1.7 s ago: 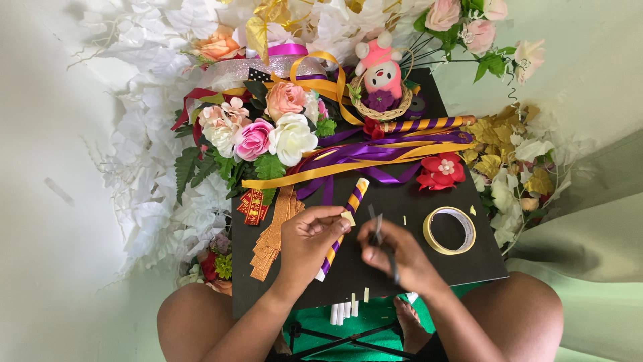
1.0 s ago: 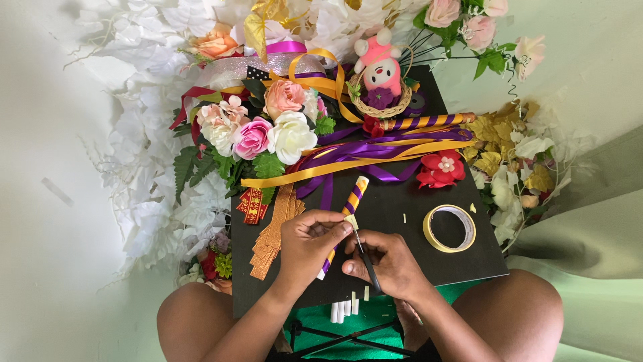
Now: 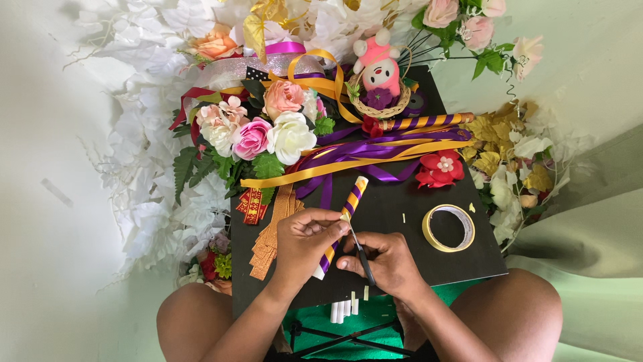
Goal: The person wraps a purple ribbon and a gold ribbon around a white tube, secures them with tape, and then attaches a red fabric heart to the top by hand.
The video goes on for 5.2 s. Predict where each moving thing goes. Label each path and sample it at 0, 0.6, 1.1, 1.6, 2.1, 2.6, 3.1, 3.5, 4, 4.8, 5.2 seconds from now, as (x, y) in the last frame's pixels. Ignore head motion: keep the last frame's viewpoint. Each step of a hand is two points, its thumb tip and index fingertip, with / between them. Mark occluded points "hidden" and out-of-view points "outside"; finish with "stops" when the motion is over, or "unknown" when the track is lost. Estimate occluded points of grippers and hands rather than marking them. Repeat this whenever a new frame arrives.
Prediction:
black-handled scissors: (362, 255) (371, 270) (370, 264) (394, 227) (393, 228) (376, 288) (359, 276) (405, 226) (397, 230) (393, 232) (366, 262)
small cream tape piece: (345, 218) (345, 215) (330, 206) (341, 208) (343, 209) (333, 202) (334, 210) (349, 222) (361, 232) (354, 226) (347, 221)
thin cream tape strip: hidden (346, 239) (341, 231) (355, 227) (357, 227) (363, 251) (369, 276) (373, 296) stops
left hand: (346, 226)/(342, 217) (341, 238)/(342, 192) (335, 223)/(317, 183) (345, 229)/(327, 189) (347, 229)/(330, 189) (336, 220)/(322, 187) (334, 216)/(330, 196) (351, 226)/(345, 208) (363, 235)/(360, 215) (354, 228)/(353, 230) (344, 225)/(344, 227)
right hand: (335, 263)/(350, 261) (346, 288)/(352, 266) (347, 281)/(348, 258) (358, 231)/(371, 213) (357, 235)/(371, 216) (393, 297)/(378, 293) (382, 288)/(367, 278) (373, 236)/(381, 216) (364, 237)/(376, 217) (358, 245)/(366, 218) (340, 276)/(343, 257)

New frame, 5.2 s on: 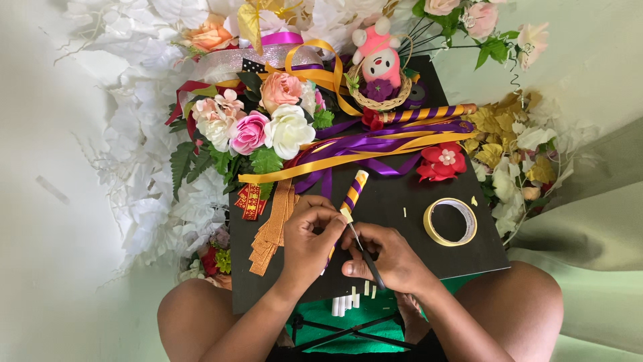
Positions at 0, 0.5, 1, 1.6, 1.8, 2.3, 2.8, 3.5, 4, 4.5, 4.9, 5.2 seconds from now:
black-handled scissors: (367, 257) (367, 256) (365, 254) (363, 252) (363, 252) (366, 250) (369, 267) (379, 252) (400, 226) (378, 269) (370, 266) (412, 231)
small cream tape piece: (347, 216) (350, 217) (349, 216) (347, 214) (347, 214) (333, 196) (351, 207) (338, 192) (340, 192) (332, 191) (332, 193) (361, 230)
thin cream tape strip: hidden hidden hidden hidden hidden (351, 217) (345, 247) (352, 229) (360, 226) (381, 290) stops
left hand: (344, 220)/(344, 222) (349, 223)/(349, 224) (348, 222)/(348, 223) (346, 221)/(347, 223) (346, 221)/(346, 222) (333, 210)/(335, 199) (340, 246)/(353, 212) (345, 227)/(343, 194) (356, 228)/(346, 195) (340, 217)/(336, 194) (337, 214)/(336, 204) (358, 237)/(362, 237)
right hand: (340, 272)/(343, 252) (339, 265)/(344, 250) (340, 261)/(343, 249) (337, 260)/(343, 248) (336, 261)/(343, 249) (343, 263)/(351, 236) (348, 294)/(355, 265) (355, 277)/(354, 241) (365, 228)/(380, 212) (387, 285)/(378, 271) (395, 275)/(375, 266) (376, 238)/(389, 216)

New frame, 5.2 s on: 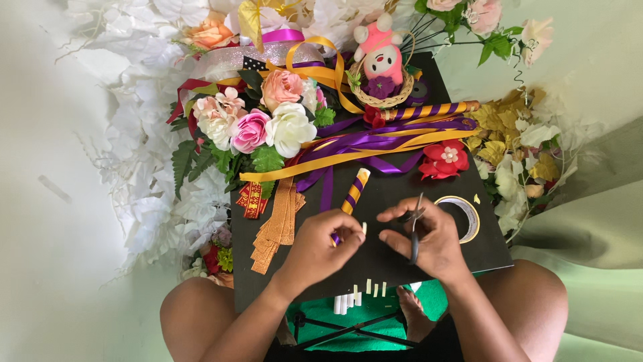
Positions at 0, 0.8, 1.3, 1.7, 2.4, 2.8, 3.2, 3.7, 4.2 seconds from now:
black-handled scissors: (415, 229) (405, 234) (390, 264) (419, 237) (454, 209) (449, 211) (455, 213) stops
small cream tape piece: (364, 228) (374, 244) (385, 267) (394, 286) stops
left hand: (361, 235)/(365, 236) (368, 246)/(370, 248) (359, 235)/(358, 237) (352, 224)/(351, 219) (328, 204)/(326, 197) (345, 215)/(342, 216) (285, 185)/(293, 210) (274, 200)/(276, 206) (286, 208)/(283, 195)
right hand: (379, 236)/(392, 215) (376, 242)/(383, 225) (407, 275)/(389, 267) (395, 254)/(403, 235) (425, 216)/(466, 230) (445, 221)/(463, 232) (430, 204)/(447, 205) (373, 233)/(376, 235) (373, 232)/(374, 238)

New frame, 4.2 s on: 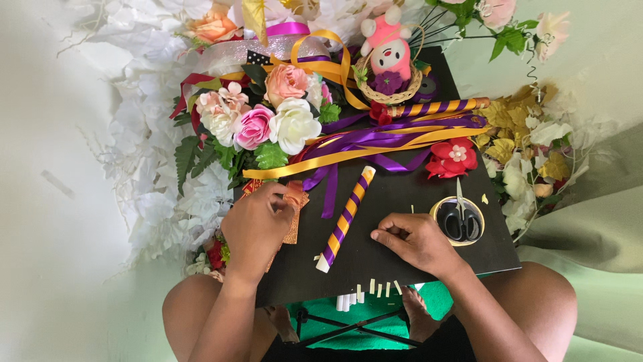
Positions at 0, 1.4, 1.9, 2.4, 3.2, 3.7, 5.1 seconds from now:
purple and gold striped tube with white ends: (346, 218) (346, 218) (342, 220) (342, 222) (371, 230) (391, 234) (342, 228)
gold glitter ribbon strip with red back: (292, 195) (394, 222) (405, 218) stops
left hand: (288, 207)/(286, 194) (337, 251)/(317, 224) (333, 261)/(310, 251) (328, 260)/(313, 254) (333, 268)/(323, 254) (349, 275)/(304, 201) (336, 190)/(341, 187)
right hand: (377, 233)/(378, 238) (413, 202)/(413, 188) (348, 235)/(331, 228) (338, 230)/(331, 228) (350, 219)/(343, 229) (371, 230)/(373, 211) (360, 210)/(352, 215)

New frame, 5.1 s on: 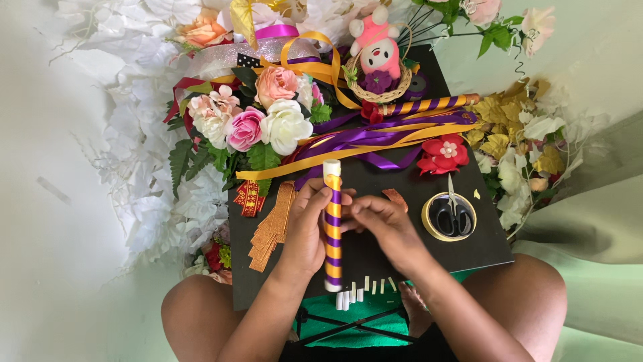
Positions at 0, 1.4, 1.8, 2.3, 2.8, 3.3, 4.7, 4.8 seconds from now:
purple and gold striped tube with white ends: (333, 226) (348, 251) (332, 245) (345, 211) (349, 200) stops
gold glitter ribbon strip with red back: (397, 199) (397, 199) (397, 199) (389, 207) (404, 220) (352, 203) (308, 251) (290, 239)
small cream tape piece: (392, 284) (392, 284) (392, 284) (392, 284) (392, 284) (392, 284) (386, 242) (383, 235)
left hand: (329, 189)/(334, 185) (370, 215)/(371, 208) (355, 216)/(352, 201) (348, 221)/(342, 202) (382, 233)/(367, 203) (356, 205)/(351, 208) (374, 241)/(373, 248) (367, 232)/(369, 240)
right hand: (353, 208)/(345, 213) (377, 207)/(375, 187) (419, 203)/(404, 201) (396, 221)/(389, 220) (402, 213)/(405, 202) (415, 252)/(408, 254) (385, 247)/(382, 239) (380, 243)/(381, 231)

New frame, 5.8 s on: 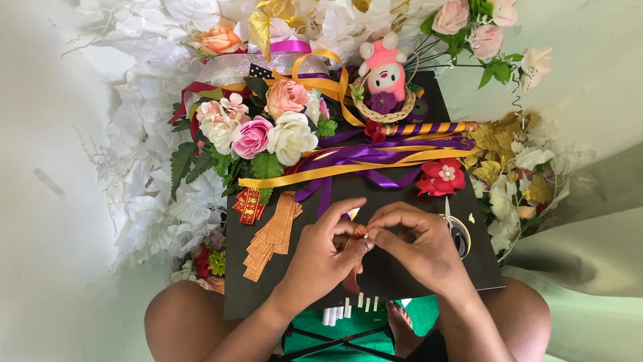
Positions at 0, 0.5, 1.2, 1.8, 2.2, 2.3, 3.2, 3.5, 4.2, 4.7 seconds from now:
purple and gold striped tube with white ends: (347, 217) (347, 217) (347, 217) (343, 221) (340, 217) (339, 217) (330, 251) (333, 252) (332, 257) (338, 253)
gold glitter ribbon strip with red back: (357, 251) (358, 241) (347, 232) (414, 205) (375, 207) (372, 205) (370, 209) (373, 212) (372, 218) (377, 213)
small cream tape piece: (366, 235) (358, 225) (347, 209) (419, 183) hidden hidden hidden hidden hidden hidden
left hand: (370, 242)/(369, 204) (373, 246)/(373, 204) (347, 220)/(340, 190) (351, 228)/(336, 205) (356, 218)/(351, 194) (357, 214)/(350, 189) (352, 205)/(359, 200) (352, 208)/(360, 203) (344, 207)/(355, 209) (367, 238)/(355, 200)
right hand: (370, 232)/(368, 232) (371, 227)/(368, 225) (351, 242)/(362, 201) (423, 197)/(427, 191) (372, 205)/(374, 199) (365, 205)/(367, 197) (361, 213)/(362, 198) (361, 219)/(363, 203) (356, 224)/(358, 209) (361, 217)/(365, 203)

